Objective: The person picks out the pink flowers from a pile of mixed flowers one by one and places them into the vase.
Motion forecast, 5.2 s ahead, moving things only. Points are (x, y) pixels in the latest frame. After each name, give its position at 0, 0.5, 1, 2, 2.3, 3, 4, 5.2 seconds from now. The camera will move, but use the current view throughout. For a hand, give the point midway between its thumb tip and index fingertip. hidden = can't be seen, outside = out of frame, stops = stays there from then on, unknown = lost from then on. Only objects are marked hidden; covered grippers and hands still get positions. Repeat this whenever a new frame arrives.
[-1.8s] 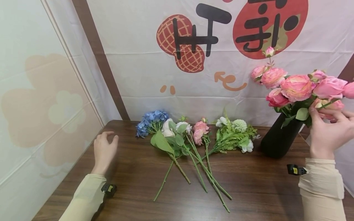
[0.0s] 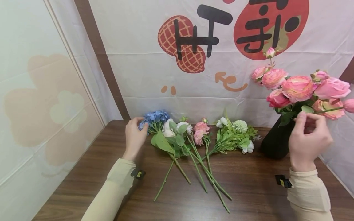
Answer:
pink peony stem with buds: (202, 133) (202, 133) (202, 133) (202, 133) (208, 131) (202, 126) (207, 121) (197, 109)
left hand: (138, 121) (155, 119) (171, 121) (196, 132) (199, 132) (201, 134) (200, 128) (191, 117)
right hand: (295, 112) (259, 115) (236, 121) (223, 123) stops

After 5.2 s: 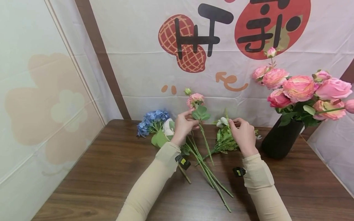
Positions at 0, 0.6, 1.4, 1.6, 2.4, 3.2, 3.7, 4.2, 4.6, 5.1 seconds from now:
pink peony stem with buds: (198, 109) (191, 103) (190, 103) (191, 104) (197, 108) (201, 111) (207, 108) (210, 105) (215, 99) (227, 91)
left hand: (191, 117) (184, 112) (185, 114) (186, 114) (193, 118) (196, 120) (184, 113) (174, 114) (167, 116) (159, 118)
right hand: (222, 121) (222, 120) (214, 119) (210, 119) (202, 125) (203, 127) (207, 125) (212, 121) (216, 116) (227, 108)

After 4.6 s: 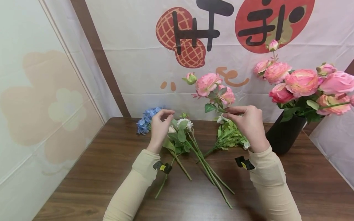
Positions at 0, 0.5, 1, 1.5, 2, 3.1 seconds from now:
pink peony stem with buds: (215, 96) (227, 87) (244, 78) (267, 70) (288, 66) (344, 66)
left hand: (166, 113) (158, 116) (150, 118) (147, 121) (141, 123) (131, 127)
right hand: (216, 113) (227, 104) (241, 99) (256, 93) (271, 88) (315, 80)

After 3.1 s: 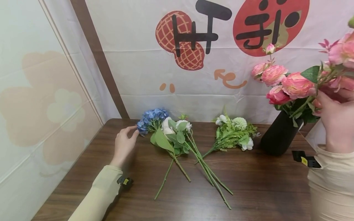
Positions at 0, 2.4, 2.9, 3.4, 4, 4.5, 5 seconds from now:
pink peony stem with buds: (337, 69) hidden (343, 87) (339, 84) (339, 89) (340, 93) (341, 94)
left hand: (130, 128) (114, 134) stops

